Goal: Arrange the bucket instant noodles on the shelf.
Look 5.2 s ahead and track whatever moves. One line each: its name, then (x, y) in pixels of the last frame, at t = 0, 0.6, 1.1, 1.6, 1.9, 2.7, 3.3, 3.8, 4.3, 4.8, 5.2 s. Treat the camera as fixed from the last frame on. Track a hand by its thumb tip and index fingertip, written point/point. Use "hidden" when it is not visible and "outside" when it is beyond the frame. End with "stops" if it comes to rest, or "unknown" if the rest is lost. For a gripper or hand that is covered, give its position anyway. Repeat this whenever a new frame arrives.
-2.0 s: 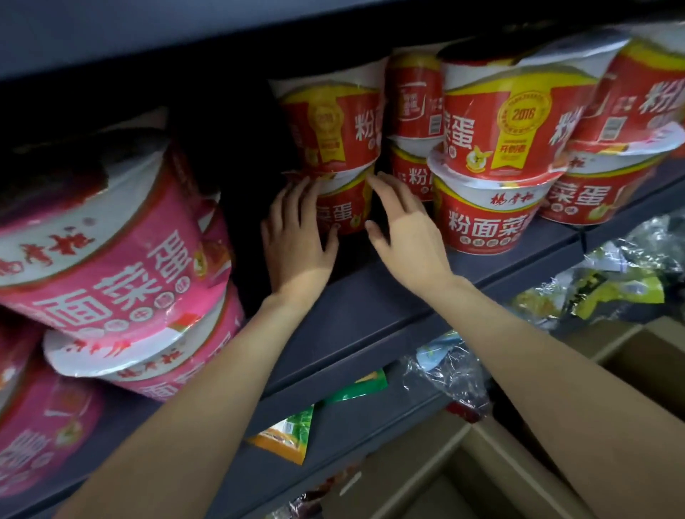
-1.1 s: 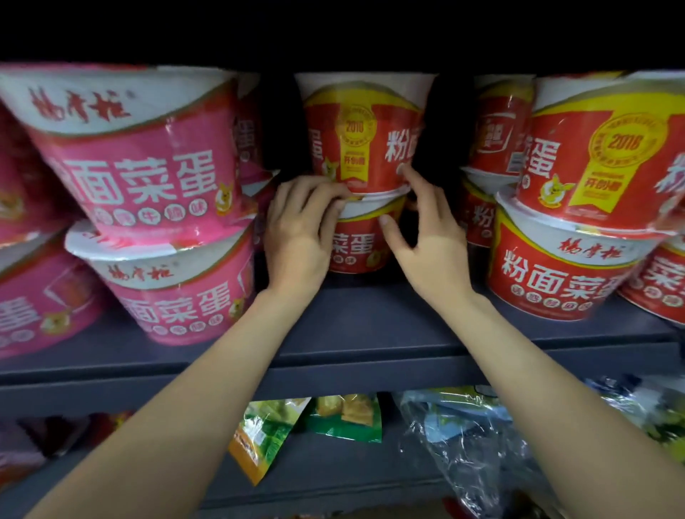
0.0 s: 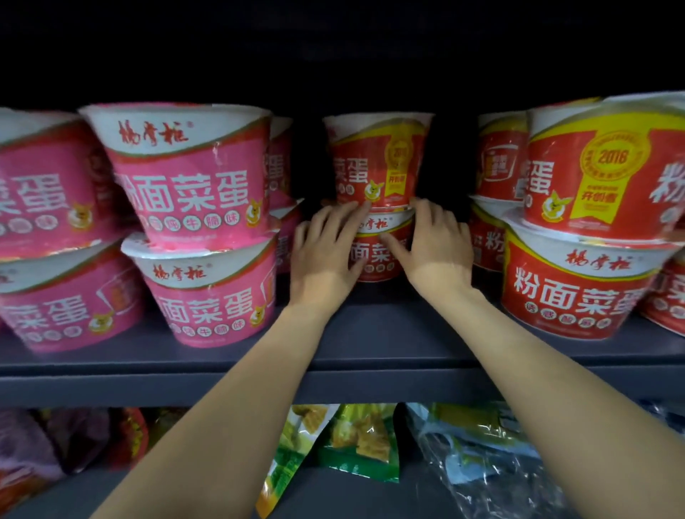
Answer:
red instant noodle bucket: (378, 158) (402, 154) (414, 153) (376, 157) (365, 166) stops
red instant noodle bucket: (376, 244) (379, 239) (379, 239) (368, 241) (364, 239) (384, 228) stops
red instant noodle bucket: (608, 171) (608, 171) (608, 171) (608, 171) (608, 171) (520, 177) (373, 175) (390, 171) (383, 174) (367, 174) (371, 175)
red instant noodle bucket: (578, 287) (578, 287) (578, 287) (578, 287) (578, 287) (504, 305) (370, 289) stops
left hand: (359, 259)/(360, 202) (347, 268)/(351, 208) (343, 265)/(350, 211) (337, 266)/(338, 214) (342, 271)/(335, 214) (546, 261)/(445, 196) (377, 289)/(299, 218) (373, 288)/(295, 218) (357, 228)/(307, 164) (359, 220)/(298, 170) (355, 230)/(301, 175)
right hand: (385, 231)/(414, 201) (384, 184)/(424, 156) (369, 184)/(441, 142) (337, 185)/(394, 164) (368, 214)/(399, 169) (533, 258)/(601, 175) (400, 220)/(465, 147) (338, 204)/(466, 112) (406, 212)/(458, 136) (377, 207)/(444, 130) (374, 231)/(446, 140)

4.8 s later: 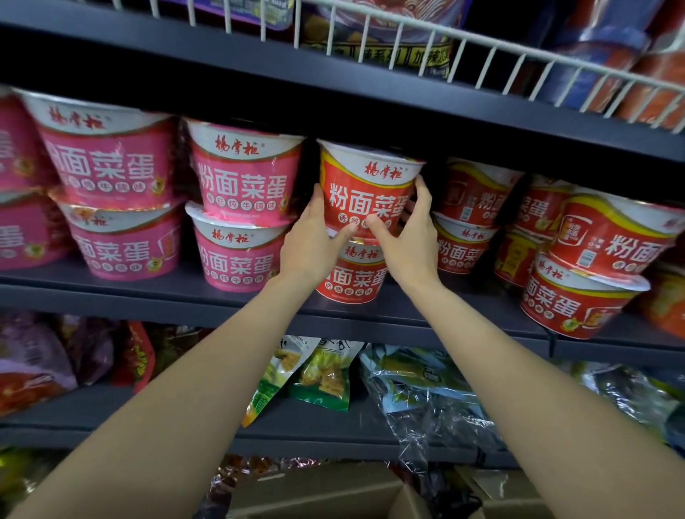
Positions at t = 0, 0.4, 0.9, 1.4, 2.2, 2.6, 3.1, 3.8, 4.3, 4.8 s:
red instant noodle bucket: (474, 194) (474, 194) (474, 194) (475, 191) (441, 185) (435, 185) (447, 188) stops
red instant noodle bucket: (461, 246) (461, 246) (461, 246) (459, 247) (438, 240) (437, 239) (438, 240) (423, 235) (446, 239) (465, 243)
red instant noodle bucket: (610, 238) (610, 238) (610, 238) (610, 238) (610, 238) (610, 238) (610, 238) (610, 238) (610, 238) (590, 233)
red instant noodle bucket: (576, 300) (576, 300) (576, 300) (576, 300) (576, 300) (576, 300) (576, 300) (576, 300) (576, 300) (553, 307)
left hand: (355, 220)/(319, 177) (351, 226)/(320, 181) (451, 274)/(457, 259) (454, 256)/(452, 228) (437, 261)/(438, 219) (431, 261)/(427, 220) (431, 267)/(426, 222) (434, 263)/(421, 228) (442, 254)/(432, 226) (625, 274)/(554, 227)
right hand: (369, 215)/(418, 174) (365, 230)/(418, 182) (470, 256)/(476, 235) (454, 238)/(488, 220) (461, 227)/(463, 214) (436, 199)/(455, 187) (442, 197)/(488, 181) (427, 200)/(463, 190) (484, 243)/(494, 214) (620, 269)/(636, 251)

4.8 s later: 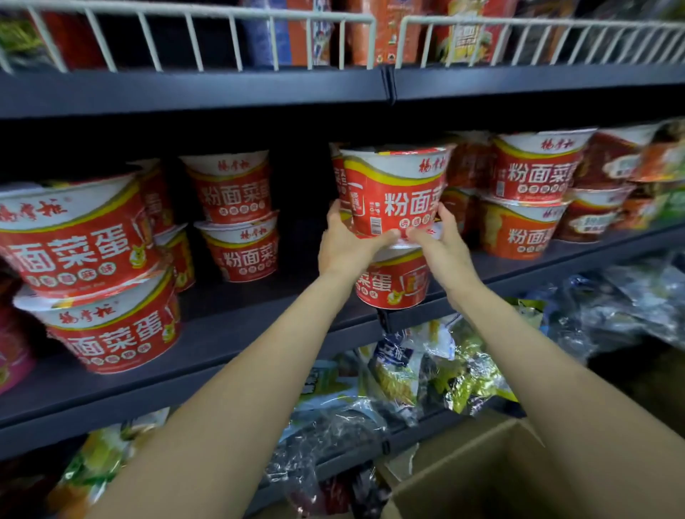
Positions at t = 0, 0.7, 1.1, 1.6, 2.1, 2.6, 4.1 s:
red instant noodle bucket: (394, 190) (249, 207) (250, 208) (250, 211) (237, 207) (238, 209) (226, 216)
red instant noodle bucket: (393, 274) (262, 293) (252, 298) (255, 298) (252, 300) (250, 300) (236, 293)
red instant noodle bucket: (338, 173) (338, 173) (338, 173) (338, 173) (338, 173) (338, 173) (367, 167)
red instant noodle bucket: (344, 233) (344, 233) (344, 233) (344, 233) (344, 233) (344, 233) (364, 230)
left hand: (406, 231)/(343, 198) (230, 287)/(214, 261) (237, 278)/(221, 264) (227, 287)/(213, 266) (237, 286)/(219, 263) (235, 280)/(204, 259) (371, 295)/(361, 272)
right hand: (407, 225)/(422, 199) (298, 230)/(303, 232) (250, 230)/(298, 185) (229, 240)/(298, 178) (212, 246)/(290, 176) (217, 245)/(289, 181) (362, 232)/(390, 202)

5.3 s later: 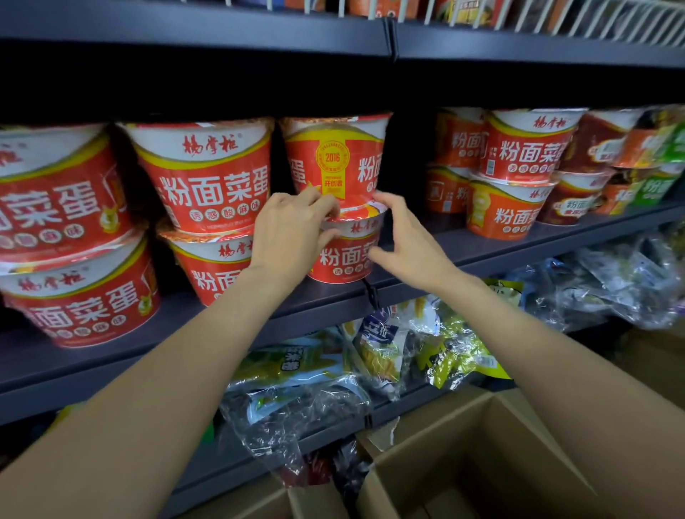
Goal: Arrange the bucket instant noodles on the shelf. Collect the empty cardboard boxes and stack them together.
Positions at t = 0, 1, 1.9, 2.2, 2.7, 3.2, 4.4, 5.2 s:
red instant noodle bucket: (336, 161) (343, 164) (342, 161) (346, 173) (346, 173) hidden hidden hidden
cardboard box with pink print: (273, 501) (273, 501) (273, 501) (273, 501) (273, 501) outside outside hidden
left hand: (333, 238)/(325, 218) (323, 220)/(316, 215) (317, 237)/(321, 212) (217, 353)/(233, 312) outside outside unknown
right hand: (366, 243)/(374, 188) (342, 175)/(399, 143) (335, 198)/(395, 150) (323, 318)/(327, 268) outside outside outside unknown

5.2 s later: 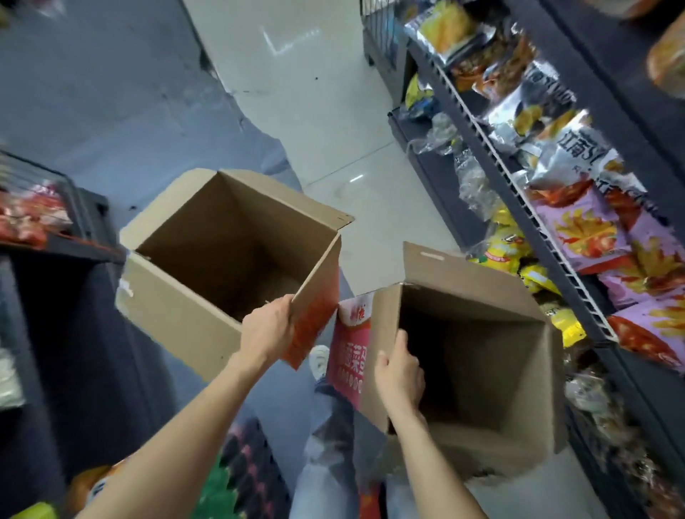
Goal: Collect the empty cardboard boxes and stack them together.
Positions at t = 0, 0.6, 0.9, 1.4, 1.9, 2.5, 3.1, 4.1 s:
cardboard box with pink print: (449, 364) (317, 170) (311, 109) (369, 72) (345, 70) (342, 59) stops
cardboard box with orange print: (236, 268) (137, 170) (167, 124) (255, 99) (256, 101) (283, 99) stops
left hand: (298, 309)/(297, 302) (145, 174)/(158, 167) (172, 131)/(187, 121) (254, 113)/(265, 100) (257, 71)/(265, 72) (259, 81)/(270, 90) (401, 358)/(411, 379) outside
right hand: (384, 348)/(396, 331) (270, 163)/(259, 151) (312, 89)/(297, 82) (351, 69)/(345, 66) (316, 27)/(317, 24) (344, 147)/(357, 145) outside outside

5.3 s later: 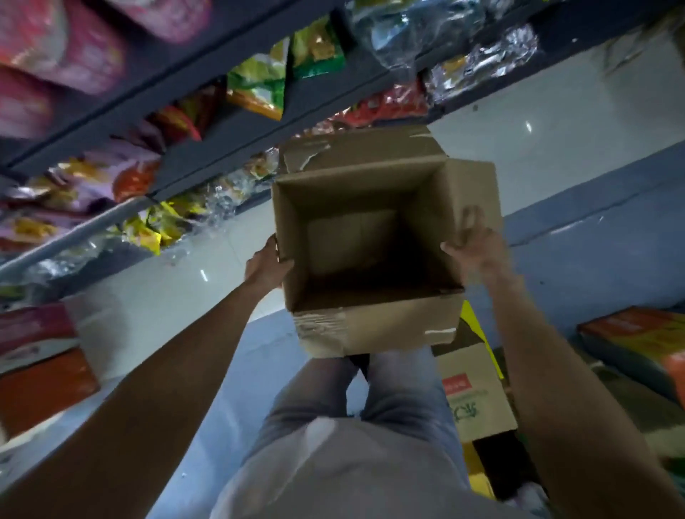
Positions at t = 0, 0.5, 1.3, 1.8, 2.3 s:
cardboard box with red print: (375, 241) (142, 354) outside (16, 385) (19, 379)
left hand: (292, 259)/(279, 237) (84, 450)/(82, 445) outside (14, 455)/(11, 456) (28, 430)/(30, 430)
right hand: (445, 245)/(474, 209) (171, 336)/(156, 309) outside outside (5, 350)/outside

